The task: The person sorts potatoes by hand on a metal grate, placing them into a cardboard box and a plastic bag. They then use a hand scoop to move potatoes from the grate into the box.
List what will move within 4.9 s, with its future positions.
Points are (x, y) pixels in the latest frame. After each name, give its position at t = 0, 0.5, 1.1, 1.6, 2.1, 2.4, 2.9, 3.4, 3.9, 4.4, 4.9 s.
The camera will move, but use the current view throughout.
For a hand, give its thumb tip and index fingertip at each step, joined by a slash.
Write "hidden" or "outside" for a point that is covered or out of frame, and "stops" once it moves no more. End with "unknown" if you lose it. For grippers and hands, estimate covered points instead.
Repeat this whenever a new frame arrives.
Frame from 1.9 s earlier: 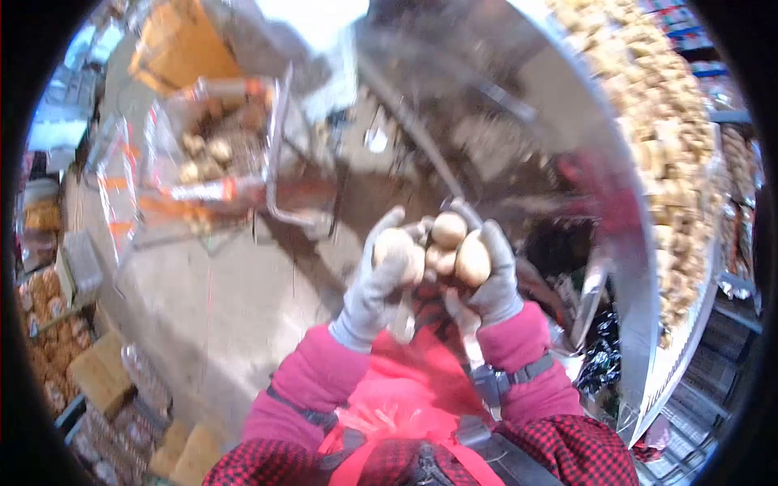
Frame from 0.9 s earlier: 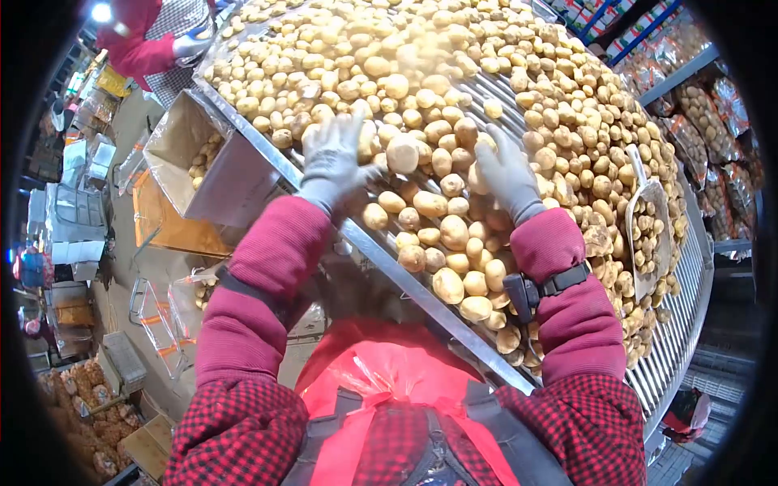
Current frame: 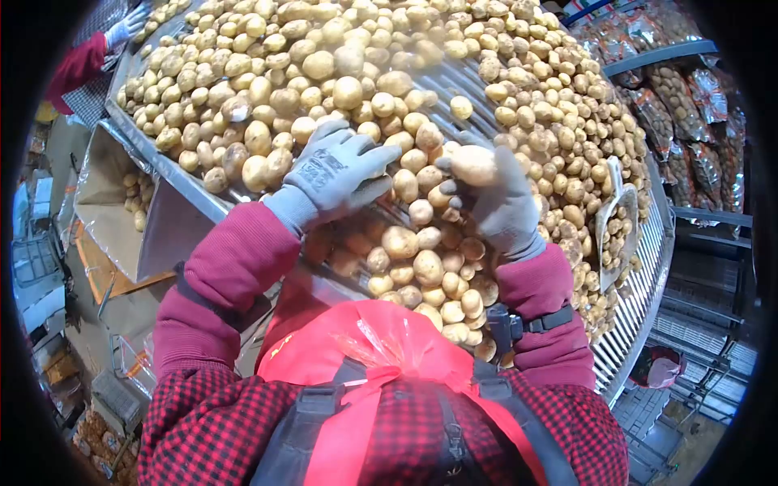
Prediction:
large round blemished potato: (348, 204) (335, 210) (188, 251) (130, 272) hidden hidden hidden hidden hidden hidden hidden
pale oval potato: (472, 164) (401, 180) (216, 342) (105, 268) hidden hidden hidden hidden hidden hidden hidden
left hand: (378, 178)/(394, 150) (280, 180)/(337, 162) (212, 355)/(238, 335) (98, 278)/(111, 256) (174, 154)/(146, 119) (213, 151)/(207, 98) (232, 66)/(239, 28) outside (184, 98)/(198, 71) (202, 19)/(206, 2) (185, 105)/(198, 70)
right hand: (507, 148)/(458, 143) (434, 172)/(396, 154) (254, 348)/(208, 327) (230, 269)/(210, 232) (254, 182)/(226, 144) (265, 150)/(238, 115) (266, 48)/(250, 18) outside (239, 87)/(219, 73) outside (251, 100)/(249, 89)

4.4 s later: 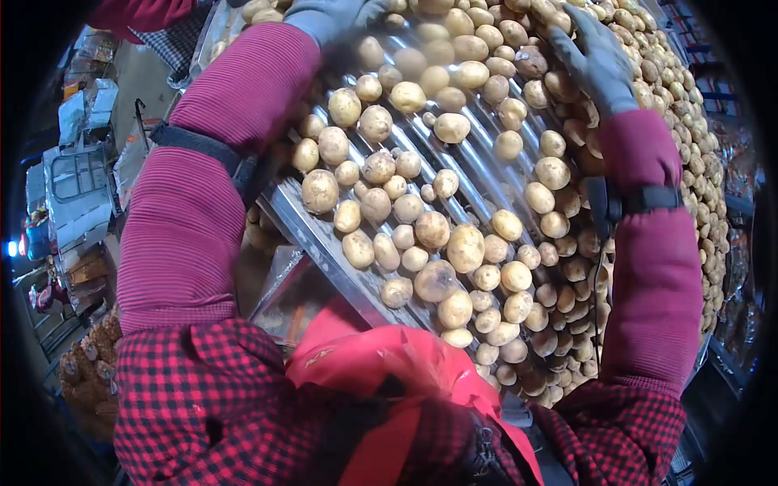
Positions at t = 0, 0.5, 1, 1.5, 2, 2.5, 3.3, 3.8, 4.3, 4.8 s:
handful of small potatoes: hidden hidden hidden (519, 213) (525, 235) (529, 253) (563, 296) (594, 318) (570, 328) (582, 258)
left hand: outside (357, 159)/(391, 111) (349, 192)/(347, 167) (348, 190)/(343, 162) (354, 184)/(342, 168) (477, 224)/(480, 189) (419, 258)/(421, 239) (439, 308)/(467, 292) (488, 317)/(519, 296) (455, 37)/outside
right hand: (551, 36)/outside (486, 239)/(488, 219) (408, 167)/(391, 139) (552, 179)/(505, 147) (401, 258)/(395, 239) (577, 246)/(530, 214) (601, 298)/(570, 258) (617, 320)/(613, 287) (595, 316)/(596, 279) (617, 239)/(596, 202)

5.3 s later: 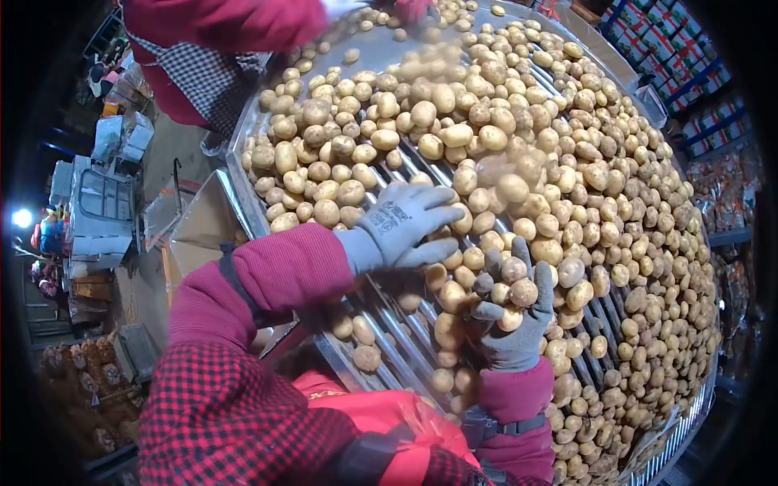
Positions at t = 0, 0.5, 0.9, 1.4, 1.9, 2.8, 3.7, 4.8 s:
handful of small potatoes: (513, 292) (513, 293) (513, 290) (513, 290) (512, 292) (517, 289) (541, 303) (561, 367)
left hand: (443, 255)/(457, 212) (475, 125)/(490, 104) (395, 87)/(392, 66) (459, 231)/(474, 195) (540, 145)/(548, 134) (492, 111)/(500, 101) (544, 290)/(581, 261) (554, 176)/(556, 163)
right hand: (519, 278)/(513, 242) (547, 271)/(515, 248) (534, 269)/(511, 246) (526, 271)/(513, 245) (533, 268)/(511, 247) (508, 284)/(514, 246) (556, 289)/(543, 259) (571, 362)/(565, 328)

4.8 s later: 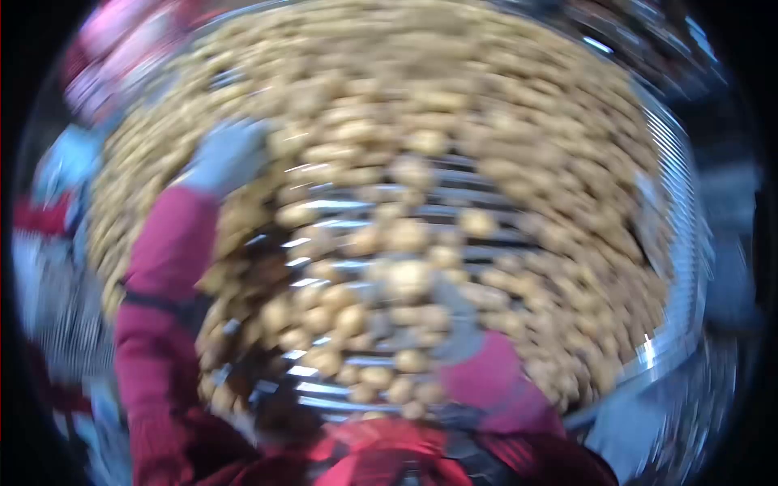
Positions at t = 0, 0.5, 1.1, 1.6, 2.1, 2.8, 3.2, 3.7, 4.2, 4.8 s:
handful of small potatoes: (417, 311) (418, 304) (394, 313) (410, 326) (428, 318) (366, 358) (352, 412) (318, 475) (299, 474) (349, 476)
yellow oval potato: hidden hidden hidden (393, 317) (406, 313) (353, 356) (338, 408) (308, 473) (289, 475) outside
brown blemished potato: hidden hidden hidden hidden hidden (179, 293) outside hidden hidden hidden
left hand: (263, 159)/(258, 145) (270, 162)/(269, 145) (247, 254)/(236, 216) (309, 296)/(297, 253) (240, 239)/(238, 217) (191, 305)/(173, 270) outside outside outside outside
right hand: (419, 300)/(389, 270) (427, 284)/(387, 258) (423, 266)/(367, 256) (441, 274)/(385, 263) (451, 270)/(412, 252) (371, 348)/(340, 293) (318, 401)/(274, 392) (290, 472)/(279, 467) (296, 485)/(262, 458) (322, 465)/(303, 469)

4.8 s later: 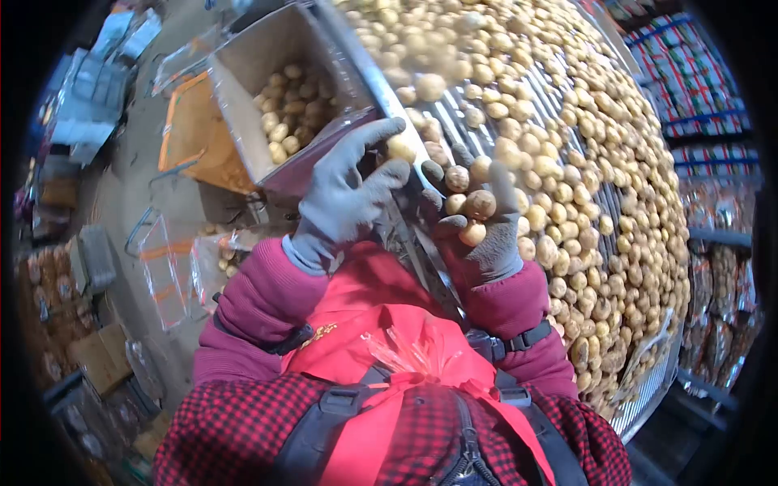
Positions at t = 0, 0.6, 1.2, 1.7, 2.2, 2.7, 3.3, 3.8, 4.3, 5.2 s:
metal hand scoop: (647, 352) (647, 352) (647, 352) (644, 353) (659, 306) (393, 123) (155, 96) (184, 46) (166, 64) (648, 348)
handful of small potatoes: (468, 204) (612, 348) (624, 407) hidden hidden hidden hidden hidden hidden hidden
scoopful of small potatoes: hidden (643, 366) (643, 366) (641, 346) (653, 299) (379, 130) (155, 105) (184, 52) hidden hidden
left hand: (407, 169)/(397, 124) (502, 203)/(514, 179) (636, 300)/(665, 301) (647, 315)/(654, 326) (623, 274)/(648, 275) (291, 253)/(302, 193) (153, 156)/(142, 142) (153, 76)/(151, 70) (144, 89)/(136, 87) (584, 348)/(613, 347)
right hand: (497, 163)/(453, 151) (632, 358)/(632, 332) (636, 416)/(636, 403) (657, 352)/(664, 351) (642, 372)/(655, 365) (568, 222)/(572, 190) (463, 167)/(463, 141) (461, 156)/(461, 139) (462, 155)/(462, 136) (618, 343)/(617, 332)

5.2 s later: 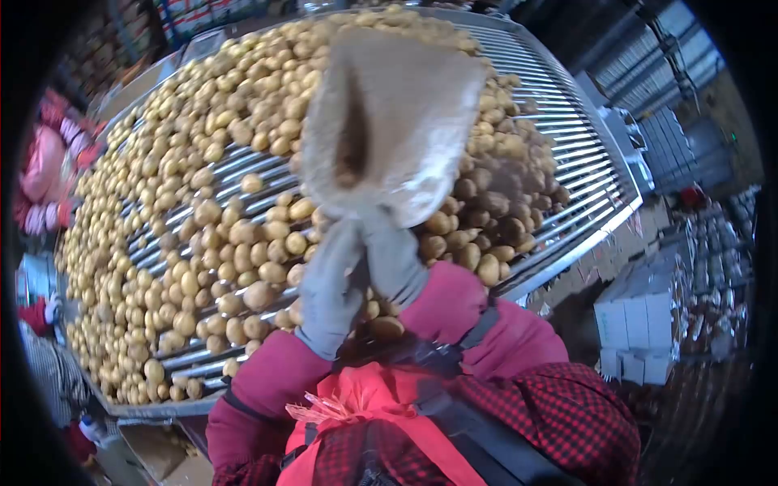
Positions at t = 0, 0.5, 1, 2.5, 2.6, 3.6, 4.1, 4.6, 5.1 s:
metal hand scoop: (389, 131) (566, 171) (480, 166) hidden (541, 127) (277, 109) (580, 195) (479, 184) (318, 122)
left hand: (352, 278)/(351, 236) (474, 272)/(492, 246) (401, 241)/(401, 237) unknown
right hand: (357, 212)/(347, 207) (566, 213)/(562, 220) (466, 222)/(464, 235) unknown

